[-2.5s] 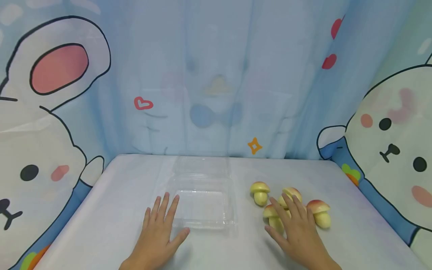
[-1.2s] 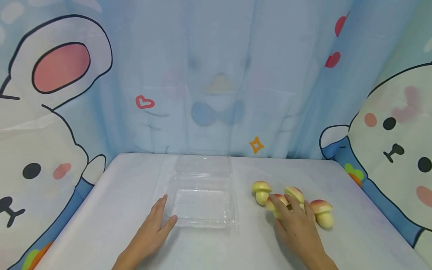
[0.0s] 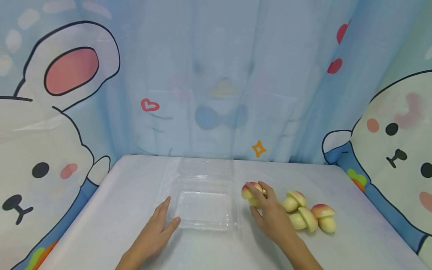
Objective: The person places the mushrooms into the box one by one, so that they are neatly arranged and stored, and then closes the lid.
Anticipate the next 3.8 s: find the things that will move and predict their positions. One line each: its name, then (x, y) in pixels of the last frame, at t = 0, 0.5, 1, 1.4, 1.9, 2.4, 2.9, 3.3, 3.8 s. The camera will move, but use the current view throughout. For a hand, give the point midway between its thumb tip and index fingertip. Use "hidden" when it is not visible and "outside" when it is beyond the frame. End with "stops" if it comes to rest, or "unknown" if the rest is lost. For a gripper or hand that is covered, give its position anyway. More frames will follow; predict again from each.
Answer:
yellow toy mushroom with red cap: (253, 194) (242, 189) (228, 183) (213, 181) (198, 183) (191, 188) (188, 193) stops
right hand: (259, 194) (249, 188) (236, 182) (222, 182) (207, 183) (201, 187) stops

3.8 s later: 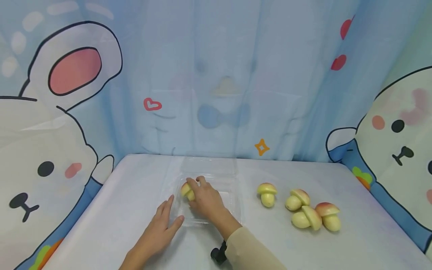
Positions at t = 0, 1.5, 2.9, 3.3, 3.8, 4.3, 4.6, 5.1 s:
yellow toy mushroom with red cap: (267, 194) (267, 194) (267, 194) (266, 193) (266, 192) (266, 191) (266, 187) (262, 181)
right hand: (202, 188) (237, 168) (271, 179) (275, 187) (275, 185) (276, 185) (276, 182) (273, 176)

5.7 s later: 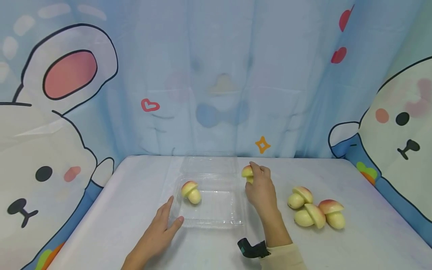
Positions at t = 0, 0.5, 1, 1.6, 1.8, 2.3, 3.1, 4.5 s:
yellow toy mushroom with red cap: (251, 175) (240, 174) (226, 176) (216, 181) (213, 182) (209, 188) (208, 192) (210, 192)
right hand: (262, 171) (250, 170) (237, 174) (227, 178) (224, 179) (220, 183) (220, 187) (220, 183)

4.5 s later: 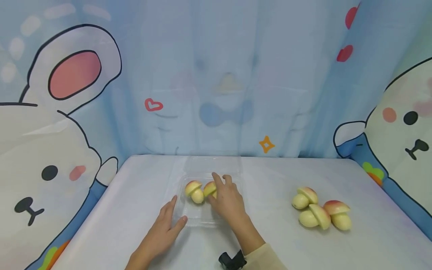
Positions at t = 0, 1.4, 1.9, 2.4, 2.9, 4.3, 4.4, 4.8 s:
right hand: (224, 183) (251, 171) (267, 169) (286, 168) (302, 172) (310, 186) stops

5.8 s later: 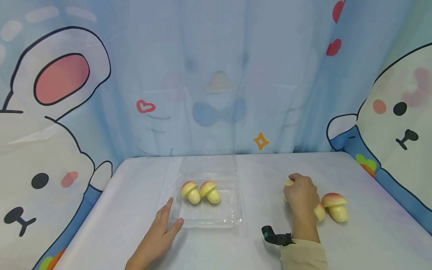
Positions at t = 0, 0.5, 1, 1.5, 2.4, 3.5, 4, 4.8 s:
yellow toy mushroom with red cap: (293, 190) (292, 188) (290, 181) (280, 176) (253, 172) (226, 184) (225, 188) (226, 191)
right hand: (300, 181) (300, 179) (299, 171) (288, 168) (261, 166) (235, 179) (233, 182) (233, 184)

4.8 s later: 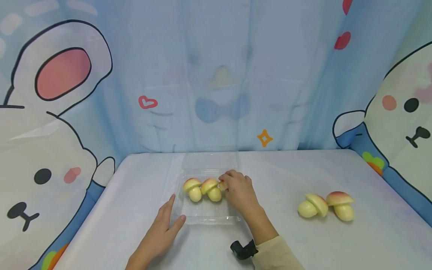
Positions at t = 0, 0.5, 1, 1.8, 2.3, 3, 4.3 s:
right hand: (236, 182) (235, 181) (237, 178) (256, 166) (268, 161) (288, 165) (302, 181)

